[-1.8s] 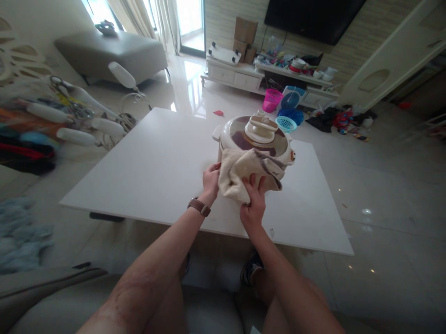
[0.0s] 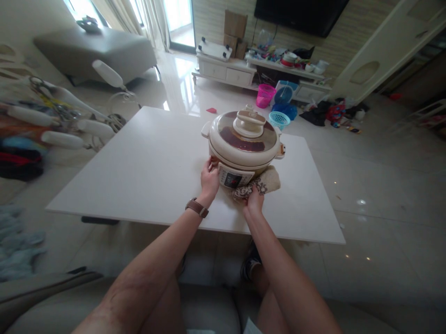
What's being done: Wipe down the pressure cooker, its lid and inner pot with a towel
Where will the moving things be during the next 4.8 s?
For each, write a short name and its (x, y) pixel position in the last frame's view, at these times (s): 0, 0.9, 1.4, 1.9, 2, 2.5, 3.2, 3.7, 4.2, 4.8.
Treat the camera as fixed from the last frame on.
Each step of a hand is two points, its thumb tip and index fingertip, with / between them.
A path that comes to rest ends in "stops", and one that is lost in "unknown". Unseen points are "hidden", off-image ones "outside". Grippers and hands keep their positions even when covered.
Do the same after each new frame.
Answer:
beige patterned towel: (261, 185) (260, 185) (261, 185) (261, 185) (261, 184) (261, 185) (261, 185) (261, 184) (262, 183) (275, 171)
right hand: (253, 184)/(254, 183) (252, 184)/(253, 183) (252, 184)/(253, 182) (252, 184)/(253, 182) (252, 184)/(253, 182) (252, 184)/(254, 182) (251, 183)/(251, 180) (252, 184)/(252, 181) (255, 183)/(256, 181) (266, 175)/(266, 173)

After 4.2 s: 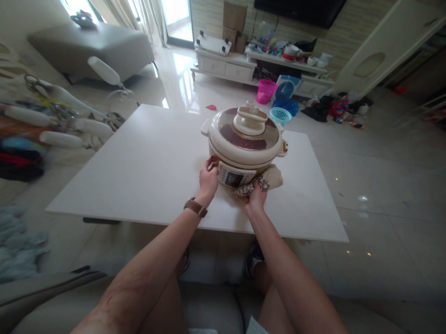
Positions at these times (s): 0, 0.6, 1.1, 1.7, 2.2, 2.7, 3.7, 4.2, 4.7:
beige patterned towel: (264, 181) (277, 169) (276, 187) (206, 208) (188, 196) stops
left hand: (219, 168)/(216, 156) (219, 168)/(217, 155) (219, 169)/(217, 156) (175, 153)/(174, 147) (183, 161)/(184, 154) (194, 159)/(199, 156) (228, 175)/(228, 159) (232, 175)/(227, 159) (234, 175)/(227, 158)
right hand: (256, 181)/(257, 179) (268, 173)/(268, 170) (282, 184)/(281, 182) (207, 203)/(205, 199) (229, 161)/(228, 160) (238, 118)/(252, 114) (239, 113)/(252, 112) (238, 108)/(251, 109) (240, 104)/(255, 111)

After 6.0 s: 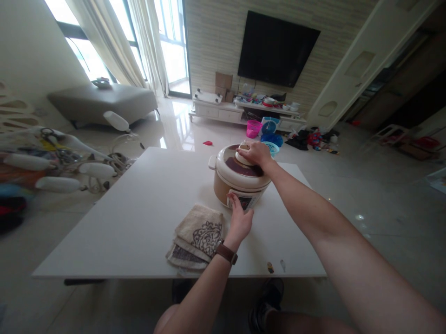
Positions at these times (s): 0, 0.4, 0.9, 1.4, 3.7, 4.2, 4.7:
pressure cooker lid: (243, 165) (245, 165) (246, 165) (243, 165) (281, 237) (272, 231) (270, 233)
left hand: (251, 211)/(232, 194) (252, 211)/(233, 194) (254, 212)/(233, 195) (247, 208)/(229, 190) (242, 203)/(246, 211) (240, 205)/(242, 213) unknown

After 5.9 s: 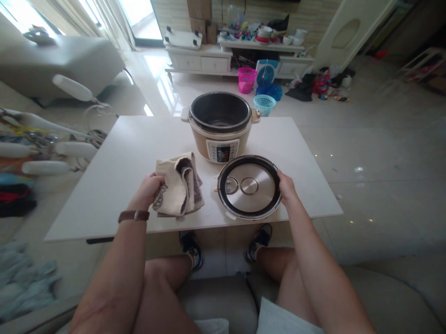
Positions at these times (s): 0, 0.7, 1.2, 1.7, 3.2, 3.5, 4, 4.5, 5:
beige patterned towel: (179, 190) (181, 190) (188, 169) (234, 183) (236, 176) (242, 180) (243, 173) (248, 185) (240, 186)
right hand: (276, 168)/(271, 175) (272, 166)/(267, 175) (271, 165)/(266, 175) (269, 165)/(265, 175) (270, 166)/(264, 172) (270, 166)/(263, 171) (269, 167)/(263, 170) (270, 167)/(262, 173) (271, 166)/(266, 177)

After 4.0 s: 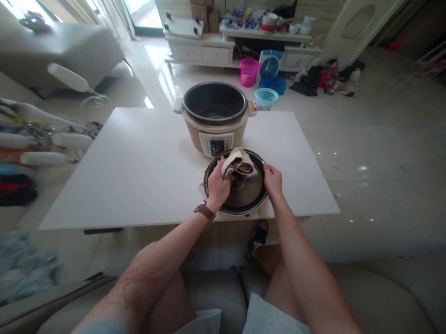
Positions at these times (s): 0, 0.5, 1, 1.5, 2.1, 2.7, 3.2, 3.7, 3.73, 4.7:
beige patterned towel: (236, 168) (242, 181) (234, 181) (228, 171) (236, 173) (234, 171) (238, 188) (225, 156) (226, 160) (237, 177)
left hand: (228, 170)/(228, 157) (239, 194)/(253, 186) (222, 178)/(229, 175) (224, 185)/(233, 172) (232, 179)/(233, 175) (228, 177)/(234, 165) (227, 195)/(239, 190) (217, 172)/(225, 158) (218, 175)/(228, 162) (233, 182)/(233, 182)

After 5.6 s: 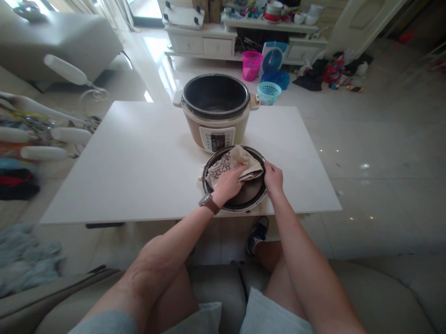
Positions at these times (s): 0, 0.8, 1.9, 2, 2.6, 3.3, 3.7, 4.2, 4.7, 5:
beige patterned towel: (234, 167) (232, 157) (237, 185) (234, 186) (234, 168) (237, 175) (248, 183) (234, 161) (239, 177) (236, 188)
left hand: (237, 180)/(248, 167) (219, 170)/(228, 161) (227, 196)/(246, 193) (224, 196)/(236, 196) (226, 181)/(241, 167) (228, 188)/(236, 179) (240, 198)/(249, 193) (225, 177)/(236, 163) (232, 189)/(249, 179) (223, 195)/(232, 197)

